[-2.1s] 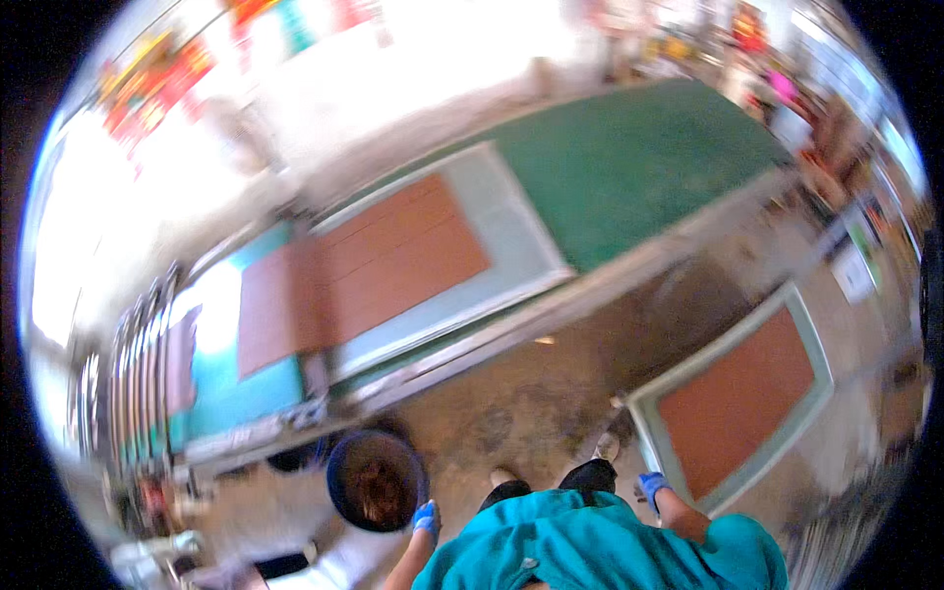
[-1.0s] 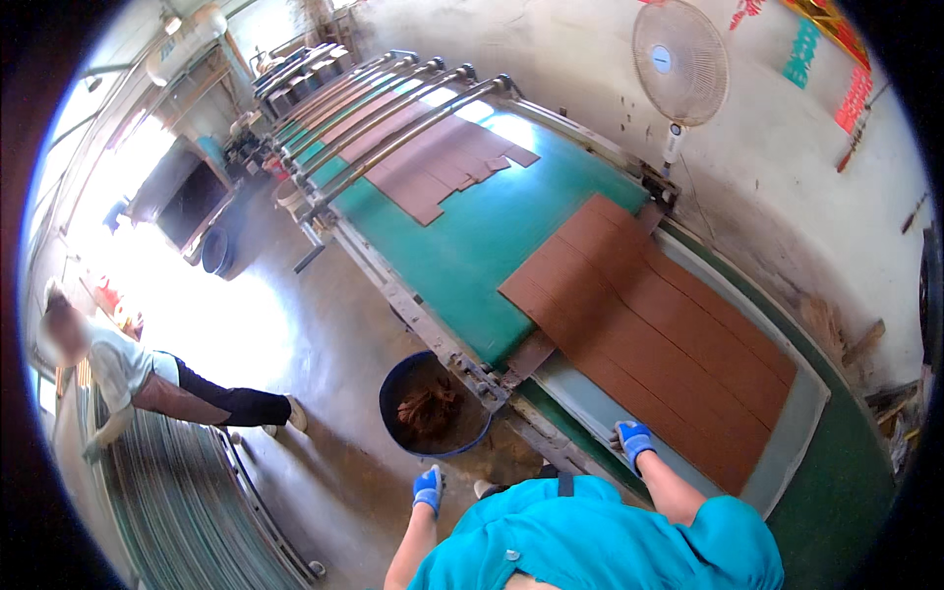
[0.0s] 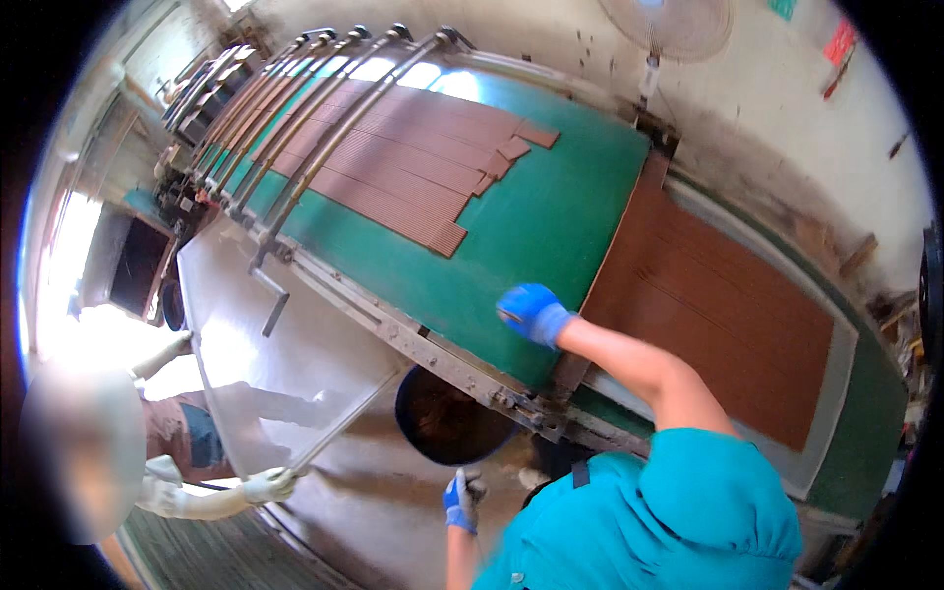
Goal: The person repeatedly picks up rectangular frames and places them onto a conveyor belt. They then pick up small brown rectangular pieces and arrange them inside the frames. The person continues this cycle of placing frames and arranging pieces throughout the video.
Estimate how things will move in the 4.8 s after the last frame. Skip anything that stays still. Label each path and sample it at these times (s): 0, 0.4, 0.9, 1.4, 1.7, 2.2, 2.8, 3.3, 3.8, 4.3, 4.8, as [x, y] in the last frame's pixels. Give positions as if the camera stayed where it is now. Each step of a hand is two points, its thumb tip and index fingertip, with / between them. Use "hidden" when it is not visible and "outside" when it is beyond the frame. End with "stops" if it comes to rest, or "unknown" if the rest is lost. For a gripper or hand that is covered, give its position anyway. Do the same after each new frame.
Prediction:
mesh frame tray with brown ribbed sheet: [730, 324] [730, 324] [730, 324] [730, 324] [730, 324] [730, 324] [730, 324] [781, 373] [790, 393] [797, 464] [744, 533]
bunch of small brown ribbed offcuts: [494, 170] [519, 141] [551, 165] [580, 189] [585, 236] [483, 448] hidden hidden hidden hidden hidden
left hand: [458, 472]/[477, 476] [454, 338]/[459, 337] [500, 284]/[501, 285] [534, 266]/[535, 277] [536, 288]/[562, 302] [407, 446]/[395, 438] [627, 374]/[623, 373] [717, 213]/[719, 201] [742, 230]/[732, 235] [776, 309]/[760, 320] [697, 378]/[684, 384]
right hand: [507, 317]/[513, 315] [466, 282]/[461, 260] [518, 196]/[522, 180] [567, 172]/[578, 175] [545, 305]/[555, 310] [458, 442]/[465, 434] [667, 472]/[657, 469] [686, 442]/[665, 444] [709, 488]/[704, 495] [723, 584]/[711, 578] outside

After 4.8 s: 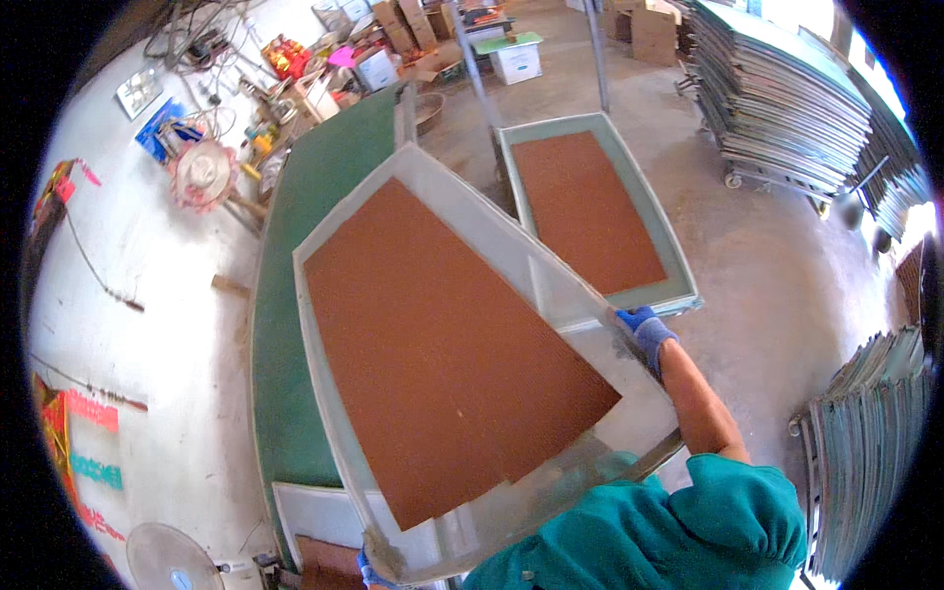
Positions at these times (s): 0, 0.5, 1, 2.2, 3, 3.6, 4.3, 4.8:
mesh frame tray with brown ribbed sheet: [443, 347] [537, 217] [588, 189] [571, 208] stops
left hand: [364, 535]/[381, 525] [413, 356]/[426, 354] [489, 245]/[496, 257] [551, 425]/[564, 426] [642, 554]/[644, 544] outside outside outside
right hand: [608, 308]/[609, 326] [693, 209]/[692, 225] [697, 172]/[701, 186] [660, 322]/[666, 323] [512, 407]/[515, 399] [455, 534]/[456, 527] [484, 515]/[483, 505] outside

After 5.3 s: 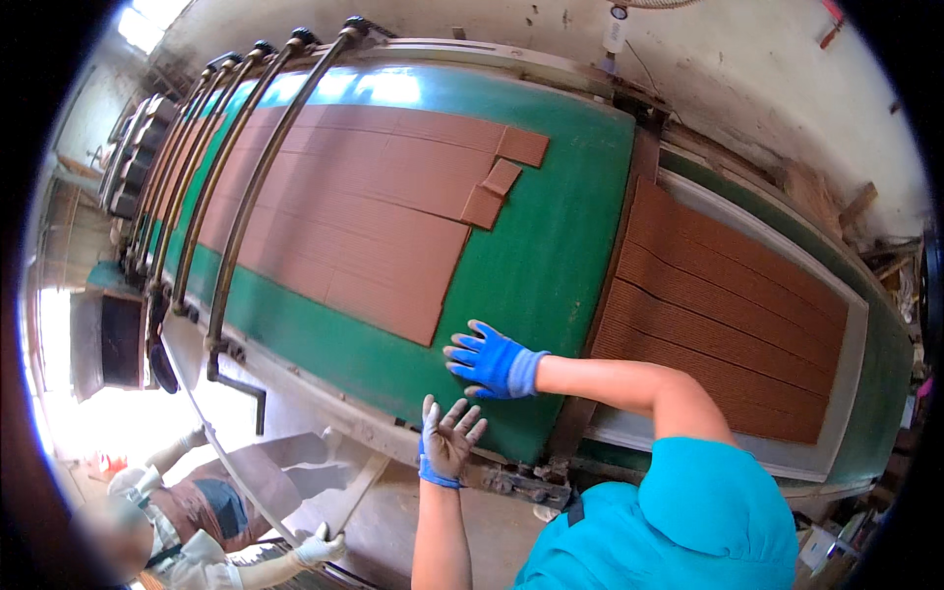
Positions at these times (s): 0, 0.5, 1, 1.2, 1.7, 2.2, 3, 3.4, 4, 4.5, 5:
mesh frame tray with brown ribbed sheet: [730, 324] [730, 324] [730, 324] [730, 324] [730, 324] [730, 324] [795, 364] [837, 443] [775, 568] outside outside
bunch of small brown ribbed offcuts: [494, 192] [549, 170] [578, 294] [572, 456] hidden hidden hidden hidden hidden hidden hidden
left hand: [434, 408]/[434, 396] [487, 384]/[482, 374] [515, 387]/[518, 382] [509, 415]/[529, 411] [415, 507]/[407, 495] [629, 421]/[625, 420] [717, 183]/[700, 173] [793, 307]/[775, 314] [744, 431]/[722, 440] [783, 502]/[768, 501] [784, 548]/[775, 543]
right hand: [469, 385]/[451, 359] [521, 229]/[519, 209] [556, 310]/[564, 313] [513, 431]/[518, 427] [490, 519]/[496, 505] [696, 470]/[685, 477] [724, 465]/[712, 468] [766, 541]/[754, 537] outside outside outside

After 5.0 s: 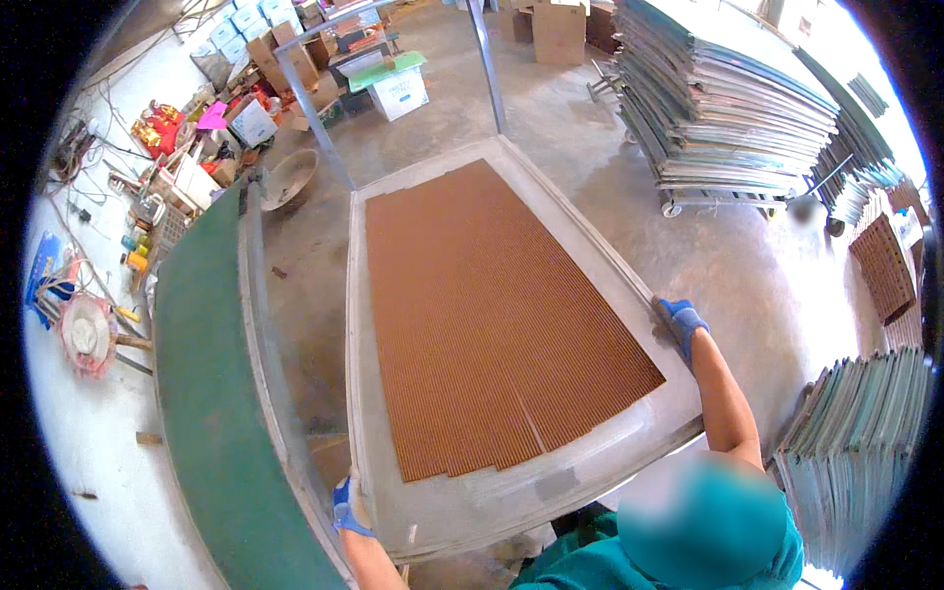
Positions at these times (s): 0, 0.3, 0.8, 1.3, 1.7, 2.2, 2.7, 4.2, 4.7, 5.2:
mesh frame tray with brown ribbed sheet: [494, 317] [501, 292] [485, 312] [465, 340] stops
left hand: [352, 468]/[366, 469] [386, 454]/[400, 455] [446, 469]/[458, 472] outside outside outside outside outside outside outside
right hand: [653, 298]/[655, 319] [643, 290]/[644, 309] [620, 346]/[628, 352] [593, 450]/[603, 444] [529, 519]/[531, 508] outside/[454, 587] outside unknown

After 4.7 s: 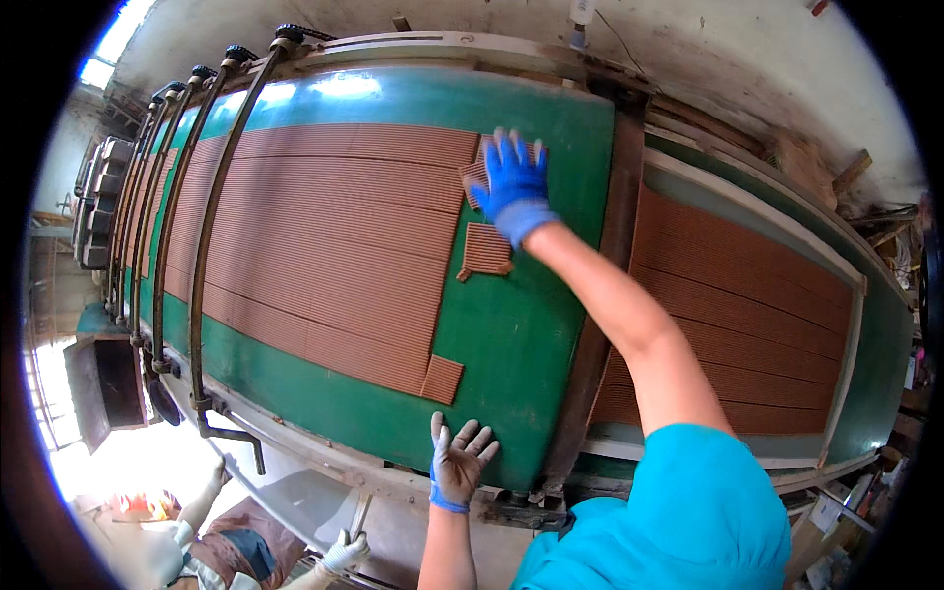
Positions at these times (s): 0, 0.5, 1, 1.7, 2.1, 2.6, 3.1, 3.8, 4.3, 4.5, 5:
wood-cornered mesh frame tray with brown ribbed sheet: [740, 317] [740, 317] [740, 317] [740, 317] [740, 317] [793, 342] [836, 425] [762, 553] [748, 584] [746, 585] [736, 557]
bunch of small brown ribbed offcuts: [490, 214] [486, 390] [431, 575] hidden hidden hidden hidden hidden hidden hidden hidden
left hand: [441, 431]/[439, 415] [478, 425]/[478, 413] [412, 562]/[425, 548] [583, 504]/[577, 507] [694, 236]/[686, 221] [680, 127]/[667, 120] [776, 288]/[756, 291] [755, 481]/[734, 481] [785, 523]/[780, 515] [787, 533]/[783, 525] [747, 509]/[738, 507]
right hand: [469, 180]/[489, 140] [500, 370]/[512, 366] [453, 563]/[443, 543] [682, 486]/[669, 489] [669, 449]/[659, 462] [702, 442]/[685, 448] [773, 539]/[761, 536] outside outside outside outside

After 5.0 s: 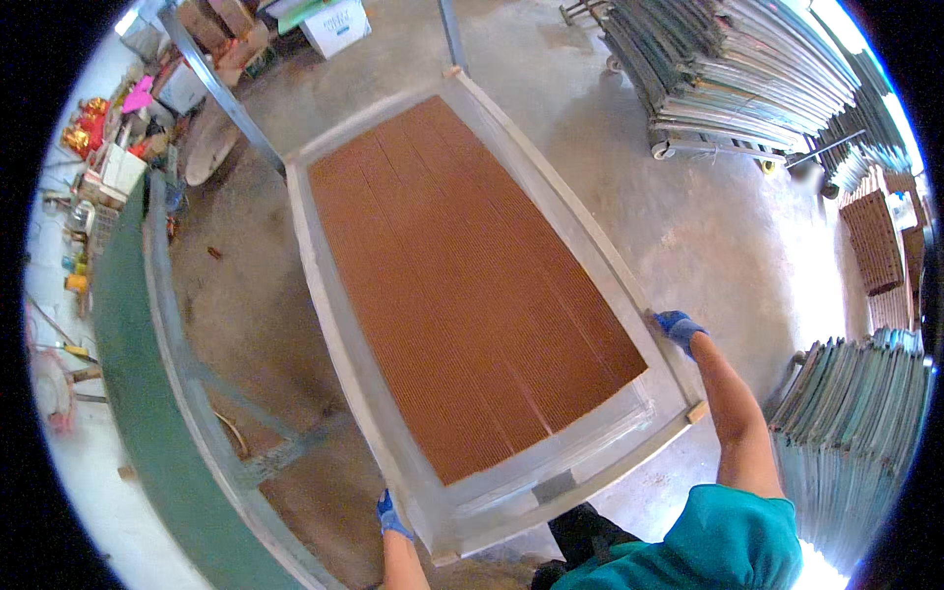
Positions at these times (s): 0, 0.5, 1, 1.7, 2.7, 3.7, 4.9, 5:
left hand: [390, 478]/[403, 473] [424, 503]/[412, 505] outside outside [657, 583]/[650, 572] outside outside outside
right hand: [647, 314]/[658, 324] [633, 369]/[662, 341] [554, 477]/[560, 464] [464, 587]/[465, 576] outside outside outside outside

